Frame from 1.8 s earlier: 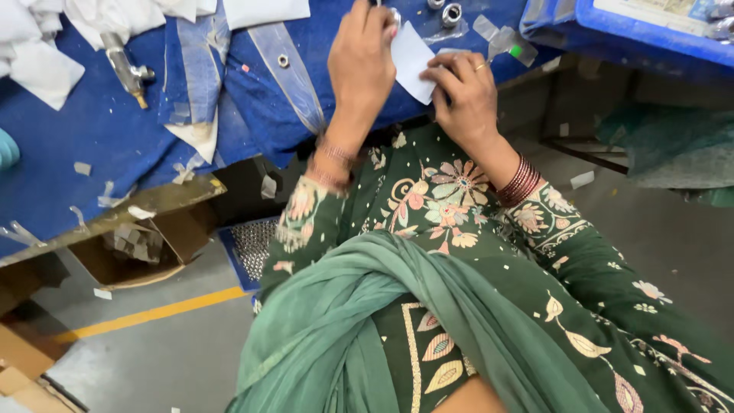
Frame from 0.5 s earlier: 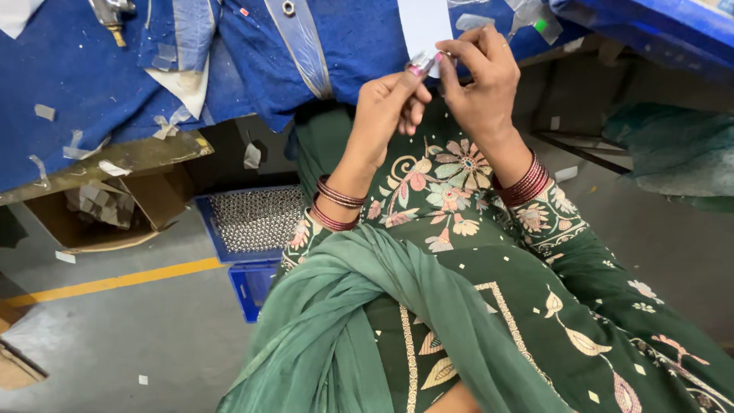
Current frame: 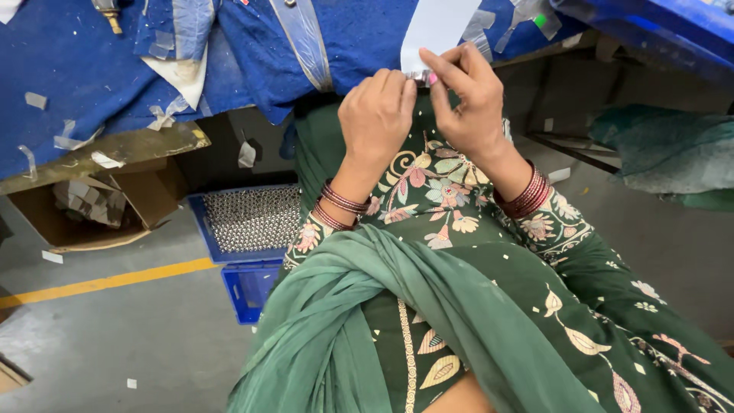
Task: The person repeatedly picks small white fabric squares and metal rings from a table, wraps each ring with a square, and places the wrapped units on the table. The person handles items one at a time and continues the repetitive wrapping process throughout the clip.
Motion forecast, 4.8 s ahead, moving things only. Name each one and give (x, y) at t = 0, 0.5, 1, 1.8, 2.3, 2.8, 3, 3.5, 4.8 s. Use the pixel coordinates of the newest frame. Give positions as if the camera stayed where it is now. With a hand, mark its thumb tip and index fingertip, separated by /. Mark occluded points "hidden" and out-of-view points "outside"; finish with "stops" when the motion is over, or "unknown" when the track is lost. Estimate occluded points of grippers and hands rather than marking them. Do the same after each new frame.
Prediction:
white fabric square: (436, 29) (406, 95) (417, 101) (458, 107) (429, 93) outside hidden hidden hidden
left hand: (414, 78)/(403, 86) (411, 95)/(412, 70) (408, 105)/(401, 82) (445, 132)/(447, 117) (432, 119)/(430, 102) (399, 95)/(401, 55) (409, 102)/(419, 81) outside (446, 50)/(443, 18)
right hand: (435, 76)/(422, 51) (435, 99)/(438, 75) (439, 103)/(435, 84) (469, 110)/(461, 78) (440, 98)/(426, 74) outside outside outside (449, 30)/(446, 39)

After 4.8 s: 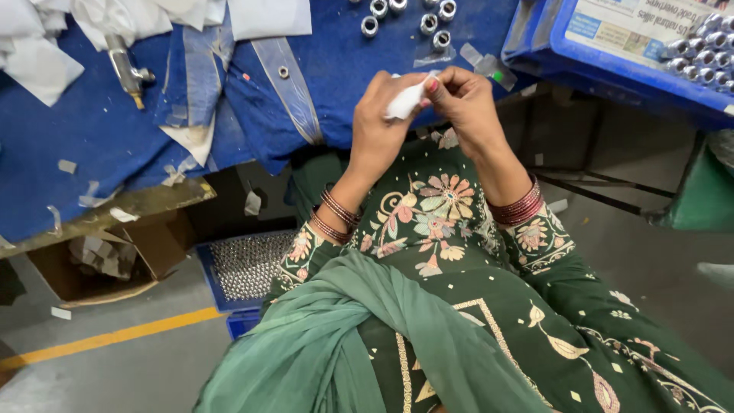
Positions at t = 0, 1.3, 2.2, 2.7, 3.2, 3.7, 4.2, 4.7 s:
white fabric square: (412, 96) (433, 77) (421, 86) (430, 75) (434, 78) (433, 67) (430, 67) (437, 72)
chrome metal ring: (369, 25) hidden hidden hidden (415, 73) (398, 80) (431, 109) hidden
white fabric square: (401, 106) (385, 136) (405, 111) (392, 42) (412, 90) (389, 117) (407, 124) (405, 113)
left hand: (427, 100)/(421, 74) (405, 129)/(399, 132) (416, 91)/(414, 83) (389, 41)/(393, 36) (420, 81)/(414, 56) (397, 88)/(410, 79) (422, 114)/(427, 125) (418, 106)/(400, 84)
right hand: (430, 83)/(429, 90) (458, 78)/(461, 63) (441, 94)/(443, 63) (454, 101)/(444, 84) (452, 100)/(434, 71) (456, 90)/(445, 76) (442, 91)/(435, 75) (429, 112)/(414, 90)

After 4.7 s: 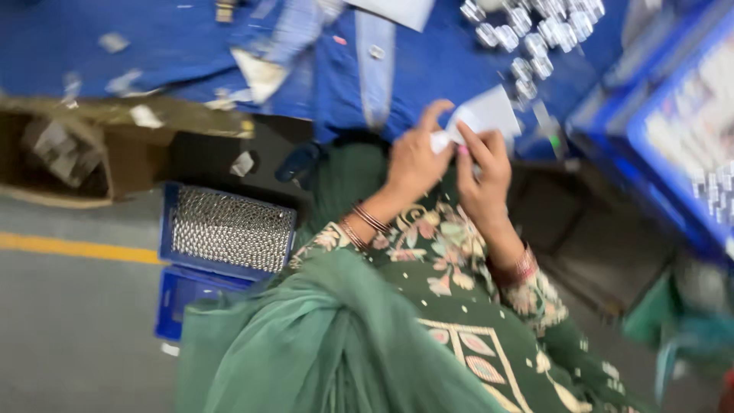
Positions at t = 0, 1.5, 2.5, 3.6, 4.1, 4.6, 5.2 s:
white fabric square: (485, 117) (493, 108) (502, 118) hidden hidden hidden hidden
white fabric square: hidden hidden hidden hidden hidden (436, 146) (470, 137)
white fabric square: (439, 141) (466, 132) (478, 156) (454, 139) (411, 180) (427, 162) (433, 151)
left hand: (453, 139)/(445, 113) (484, 140)/(484, 125) (485, 152)/(498, 133) (471, 133)/(465, 111) (431, 172)/(432, 155) (432, 146)/(432, 118) (427, 159)/(439, 118)
right hand: (464, 149)/(461, 123) (505, 110)/(497, 95) (511, 120)/(501, 109) (482, 128)/(474, 111) (656, 26)/(649, 13) (440, 150)/(441, 138) (494, 128)/(483, 126)

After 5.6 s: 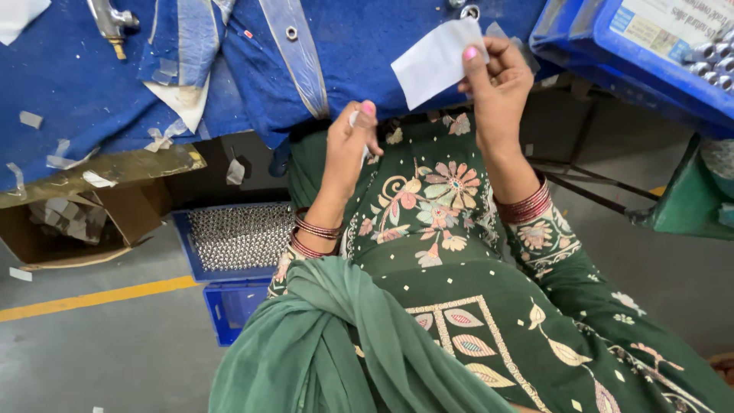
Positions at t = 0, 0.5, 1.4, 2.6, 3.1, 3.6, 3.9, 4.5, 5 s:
white fabric square: (438, 62) (421, 73) (429, 38) (413, 43) (412, 44) (402, 59) (411, 57) (424, 110) (399, 106)
chrome metal ring: outside outside outside (391, 33) (379, 62) (419, 97) (402, 92) hidden hidden
white fabric square: (359, 132) (363, 115) (394, 98) (392, 56) (369, 103) (404, 111) (397, 102) (395, 105) (360, 110)
left hand: (366, 111)/(375, 118) (393, 103)/(394, 106) (410, 82)/(414, 74) (397, 56)/(387, 27) (377, 74)/(404, 80) (413, 105)/(410, 104) (401, 96)/(389, 89) (411, 103)/(417, 90) (383, 95)/(377, 88)
right hand: (471, 48)/(471, 44) (463, 55)/(453, 55) (446, 62)/(437, 40) (435, 74)/(424, 49) (438, 72)/(425, 52) (425, 89)/(411, 65) (416, 91)/(403, 68) (425, 89)/(407, 78) (414, 106)/(402, 83)

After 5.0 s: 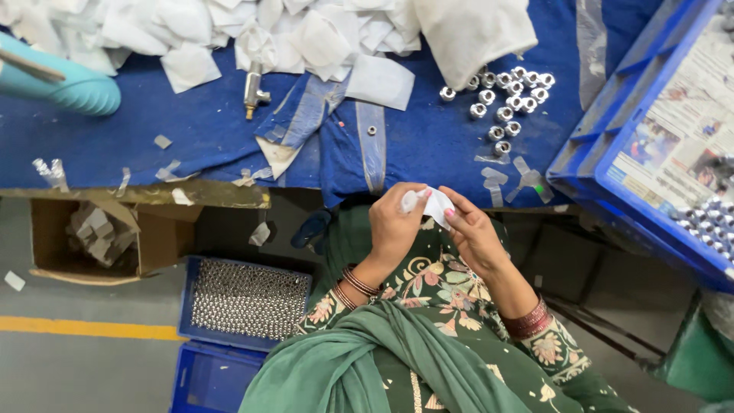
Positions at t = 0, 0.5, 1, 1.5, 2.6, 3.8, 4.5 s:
white fabric square: (438, 206) (452, 217) (448, 217) (455, 216) (480, 154) hidden hidden
white fabric square: (409, 201) (432, 229) (428, 230) (425, 242) (403, 220) (456, 192) (458, 215)
left hand: (431, 194)/(426, 188) (449, 227)/(449, 214) (437, 226)/(442, 215) (444, 233)/(447, 219) (420, 207)/(421, 205) (451, 216)/(450, 193) (426, 201)/(436, 202)
right hand: (449, 210)/(441, 191) (452, 221)/(448, 201) (449, 222)/(444, 202) (455, 221)/(450, 202) (508, 158)/(505, 138) (470, 196)/(461, 185) (464, 205)/(467, 176)

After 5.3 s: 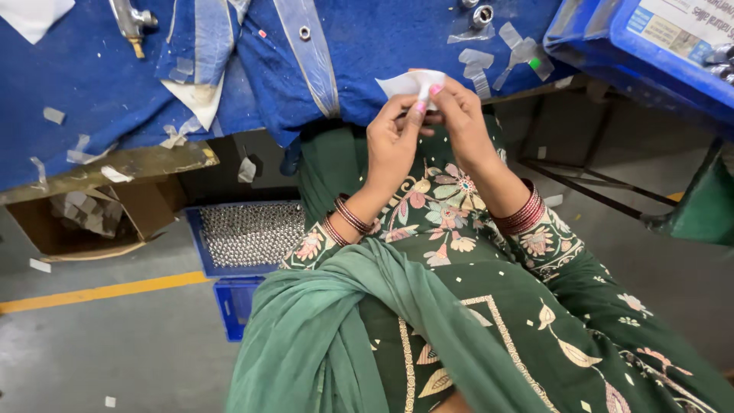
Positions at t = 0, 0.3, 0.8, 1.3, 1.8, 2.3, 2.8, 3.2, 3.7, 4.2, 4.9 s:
white fabric square: (413, 86) (425, 82) (415, 54) (419, 54) (425, 61) (430, 67) (442, 91) (418, 137) (419, 147) (441, 151) (445, 149)
chrome metal ring: hidden hidden hidden (403, 44) (396, 52) (396, 111) (425, 137) hidden hidden hidden hidden
left hand: (424, 108)/(428, 104) (435, 100)/(432, 100) outside (402, 36)/(402, 24) (385, 54)/(390, 34) (395, 118)/(412, 133) (417, 137)/(409, 144) (413, 139)/(409, 116) (423, 158)/(419, 137) (432, 171)/(438, 157) (430, 160)/(432, 151)
right hand: (434, 92)/(417, 80) (449, 72)/(433, 62) (433, 80)/(421, 65) (436, 79)/(430, 61) (440, 91)/(434, 84) (443, 81)/(443, 71) (443, 132)/(431, 111) (428, 159)/(418, 141) (448, 136)/(429, 122) (439, 161)/(439, 130) (444, 156)/(443, 125)

